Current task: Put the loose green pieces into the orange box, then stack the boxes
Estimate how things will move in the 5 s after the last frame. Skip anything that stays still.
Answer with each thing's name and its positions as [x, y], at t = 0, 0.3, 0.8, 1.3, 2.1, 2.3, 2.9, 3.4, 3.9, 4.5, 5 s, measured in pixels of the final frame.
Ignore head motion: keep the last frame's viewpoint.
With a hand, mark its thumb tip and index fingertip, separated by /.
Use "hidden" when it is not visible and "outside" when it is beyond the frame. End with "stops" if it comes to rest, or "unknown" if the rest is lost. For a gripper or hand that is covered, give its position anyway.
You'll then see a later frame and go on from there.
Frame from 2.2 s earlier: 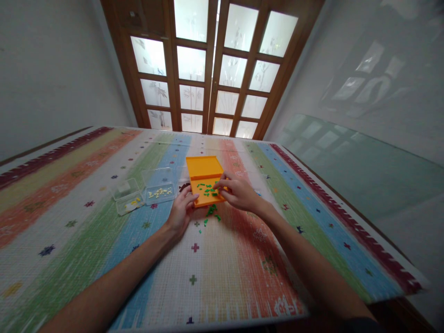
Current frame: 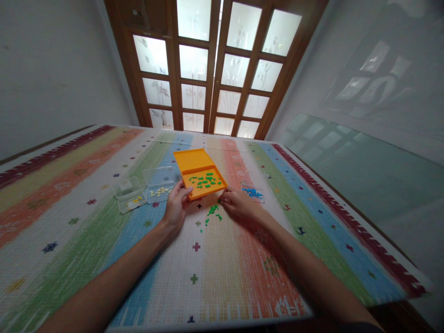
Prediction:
right hand: [223, 203]/[218, 204] [224, 202]/[218, 205] [225, 204]/[220, 207] [219, 209]/[216, 211] [223, 208]/[216, 209] [221, 209]/[214, 210] [226, 208]/[222, 212] [228, 202]/[224, 205] [228, 196]/[228, 200] [225, 204]/[218, 207] [219, 199]/[215, 201]

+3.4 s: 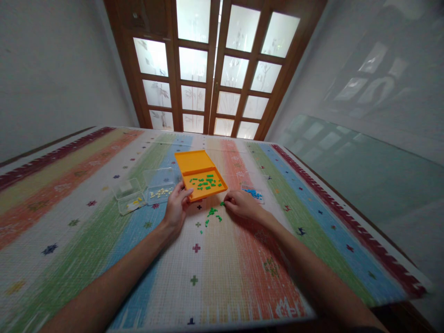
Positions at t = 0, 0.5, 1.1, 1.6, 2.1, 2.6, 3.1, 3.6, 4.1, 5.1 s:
orange hinged plastic box: [201, 177] [201, 177] [201, 177] [202, 178] [212, 183] [207, 180] [203, 176] stops
left hand: [193, 190]/[192, 182] [194, 189]/[192, 181] [194, 190]/[192, 182] [196, 191]/[195, 182] [207, 201]/[205, 189] [202, 196]/[200, 186] [196, 189]/[195, 183] stops
right hand: [228, 203]/[224, 206] [228, 197]/[228, 201] [225, 205]/[218, 208] [219, 200]/[215, 202] [216, 185]/[213, 187] [229, 186]/[224, 188] [220, 220]/[220, 220] [224, 212]/[227, 217] [219, 213]/[214, 213] [222, 213]/[218, 215]

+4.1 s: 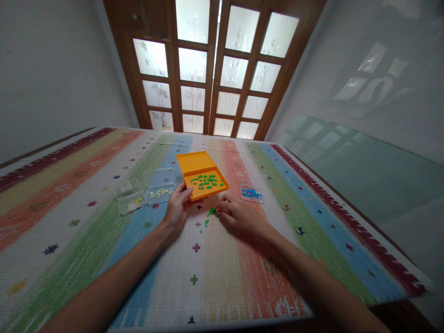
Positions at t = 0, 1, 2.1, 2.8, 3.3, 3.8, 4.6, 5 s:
right hand: [218, 213]/[214, 213] [221, 212]/[218, 215] [222, 213]/[217, 215] [217, 214]/[216, 216] [222, 206]/[222, 209] [221, 205]/[219, 208] [216, 206]/[210, 208] [216, 209]/[209, 211]

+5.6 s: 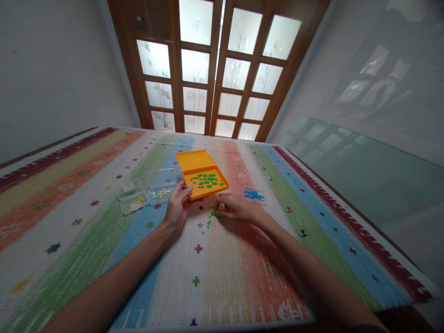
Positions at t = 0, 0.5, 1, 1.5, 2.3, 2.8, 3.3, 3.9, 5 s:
left hand: [195, 186]/[194, 181] [204, 190]/[205, 183] [204, 191]/[205, 185] [195, 188]/[196, 181] [194, 186]/[194, 180] [199, 190]/[200, 183] [202, 193]/[202, 185] [196, 189]/[196, 183] [197, 189]/[197, 183]
right hand: [219, 213]/[215, 213] [210, 195]/[208, 196] [207, 194]/[199, 198] [222, 216]/[221, 218] [217, 209]/[214, 211] [223, 183]/[221, 187] [226, 185]/[225, 188] [237, 201]/[233, 201] [230, 214]/[225, 216]

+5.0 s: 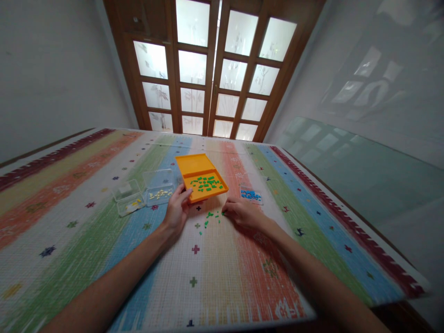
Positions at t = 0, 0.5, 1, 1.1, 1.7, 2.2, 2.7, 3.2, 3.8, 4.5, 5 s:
orange hinged plastic box: [202, 179] [206, 182] [211, 184] [211, 185] [209, 184] [202, 180] stops
left hand: [193, 190]/[194, 184] [200, 193]/[200, 186] [204, 196]/[204, 189] [204, 196]/[204, 189] [202, 195]/[203, 188] [195, 191]/[195, 184] stops
right hand: [227, 214]/[222, 216] [219, 197]/[215, 201] [219, 196]/[215, 199] [220, 195]/[216, 197] [224, 191]/[217, 193] [226, 219]/[227, 217] [221, 223]/[218, 217] [219, 218]/[215, 217] [215, 219]/[213, 217] [215, 214]/[214, 216] [215, 213]/[214, 216]

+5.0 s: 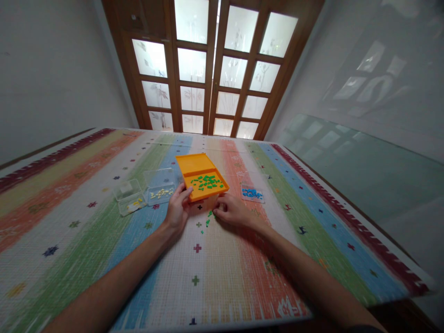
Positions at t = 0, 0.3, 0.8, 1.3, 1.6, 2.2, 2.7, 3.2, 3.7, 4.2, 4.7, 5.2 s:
bunch of small green pieces: [211, 214] [210, 214] [210, 211] [210, 209] [210, 210] [208, 210] [208, 200] [209, 189] [208, 190] hidden hidden hidden
left hand: [194, 188]/[194, 182] [194, 188]/[193, 182] [193, 187]/[193, 181] [193, 187]/[193, 182] [193, 188]/[193, 181] [193, 187]/[193, 181] [194, 188]/[194, 181] [203, 193]/[203, 186] [203, 193]/[203, 186] [199, 191]/[200, 184] [194, 189]/[194, 182] [194, 188]/[194, 183]
right hand: [216, 211]/[216, 215] [214, 214]/[210, 215] [209, 210]/[210, 213] [212, 207]/[211, 210] [213, 210]/[211, 212] [211, 210]/[204, 213] [209, 215]/[205, 219] [210, 190]/[205, 193] [208, 187]/[202, 189] [219, 191]/[220, 193] [218, 220]/[212, 207] [219, 216]/[214, 215]

